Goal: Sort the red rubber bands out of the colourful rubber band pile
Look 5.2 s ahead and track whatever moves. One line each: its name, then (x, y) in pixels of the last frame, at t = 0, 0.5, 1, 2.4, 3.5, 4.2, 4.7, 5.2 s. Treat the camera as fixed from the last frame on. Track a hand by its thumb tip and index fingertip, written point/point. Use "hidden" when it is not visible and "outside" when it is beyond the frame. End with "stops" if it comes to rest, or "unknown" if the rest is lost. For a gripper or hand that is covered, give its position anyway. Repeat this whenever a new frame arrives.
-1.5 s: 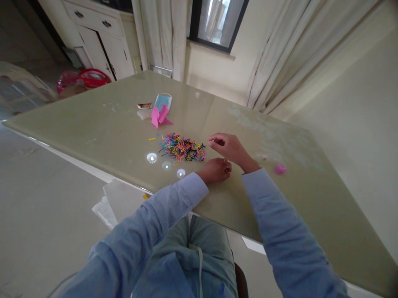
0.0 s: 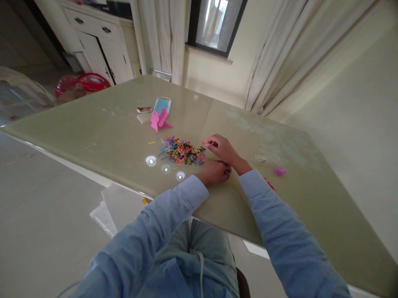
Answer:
red rubber band: (204, 145) (227, 154) (271, 180) hidden hidden hidden hidden hidden
left hand: (227, 173)/(228, 173) (227, 173)/(226, 173) (225, 173)/(226, 174) (190, 151)/(190, 151) (194, 155)/(190, 158) (173, 159)/(178, 161) (177, 160)/(177, 162) (181, 160)/(175, 161)
right hand: (206, 144)/(206, 146) (231, 158)/(229, 158) (274, 181)/(272, 183) (279, 189)/(282, 190) stops

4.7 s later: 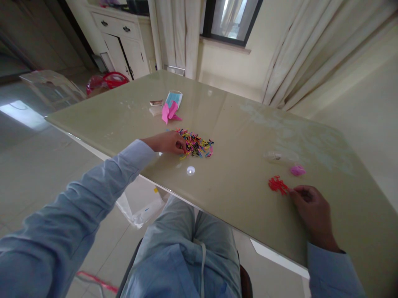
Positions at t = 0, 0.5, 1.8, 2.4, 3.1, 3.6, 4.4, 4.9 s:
red rubber band: hidden (187, 149) (261, 167) (272, 178) hidden hidden hidden hidden
left hand: (183, 152)/(184, 154) (187, 152)/(182, 152) (261, 168)/(257, 170) (270, 179)/(269, 179) (240, 172)/(240, 173) (240, 171)/(242, 165) (239, 171)/(247, 164) unknown
right hand: (290, 190)/(295, 190) (291, 190)/(295, 191) (293, 190)/(296, 192) (293, 190)/(297, 192) (271, 167)/(272, 167) (211, 150)/(209, 150) (209, 150)/(210, 153) (214, 153)/(215, 154)

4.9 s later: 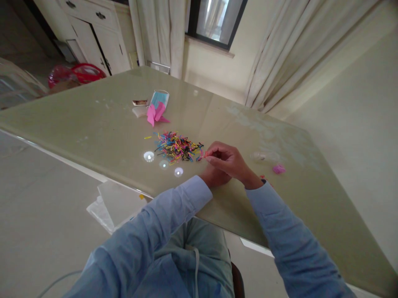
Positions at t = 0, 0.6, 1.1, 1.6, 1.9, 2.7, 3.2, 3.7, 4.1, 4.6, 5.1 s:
red rubber band: (203, 156) (254, 173) (269, 188) hidden hidden hidden hidden hidden hidden hidden hidden
right hand: (206, 158)/(207, 159) (255, 173)/(255, 174) (271, 185)/(273, 187) (287, 184)/(284, 188) (285, 184)/(281, 189) (282, 185)/(278, 187) stops

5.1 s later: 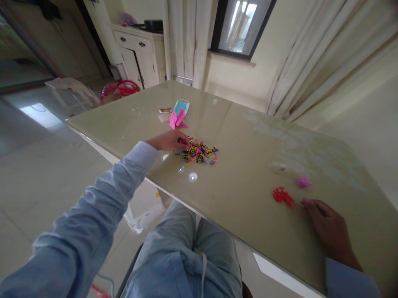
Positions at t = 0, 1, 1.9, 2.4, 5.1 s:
red rubber band: (190, 146) (265, 179) (277, 190) hidden hidden
left hand: (189, 150)/(188, 150) (267, 180)/(266, 177) (273, 190)/(274, 191) (239, 171)/(241, 172) (240, 173)/(238, 176)
right hand: (305, 201)/(303, 204) (305, 200)/(302, 207) (307, 200)/(303, 207) (311, 195)/(305, 200) (240, 168)/(243, 176)

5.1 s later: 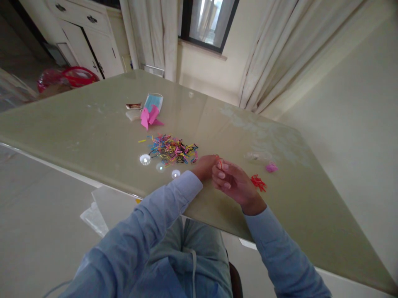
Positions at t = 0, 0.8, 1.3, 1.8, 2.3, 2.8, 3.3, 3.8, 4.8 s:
red rubber band: (220, 163) (260, 185) hidden hidden hidden hidden hidden hidden hidden
red rubber band: hidden hidden hidden hidden hidden (180, 151) (189, 156) (188, 164) (251, 171)
left hand: (220, 167)/(219, 170) (218, 165)/(220, 165) (218, 165)/(220, 164) (175, 156)/(177, 153) (179, 153)/(180, 152) (180, 151)/(178, 153) (187, 158)/(186, 160) (188, 166)/(186, 166) (250, 171)/(249, 174)
right hand: (221, 165)/(224, 172) (263, 183)/(261, 185) (267, 183)/(265, 183) stops

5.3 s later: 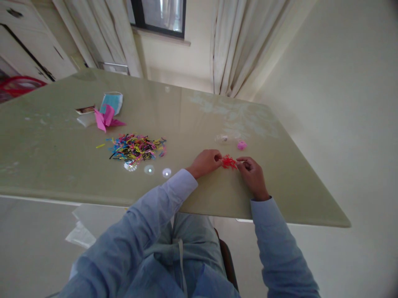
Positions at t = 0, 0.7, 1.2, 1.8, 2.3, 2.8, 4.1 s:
left hand: (220, 161)/(220, 161) (216, 162)/(215, 164) (221, 162)/(220, 164) (187, 153)/(188, 154) (187, 154)/(188, 153) (187, 153)/(189, 152) (188, 152)/(189, 150)
right hand: (237, 162)/(237, 161) (236, 162)/(237, 161) (236, 162)/(236, 161) (203, 146)/(206, 146) (144, 137)/(143, 138) (145, 140)/(146, 142) (141, 137)/(145, 141)

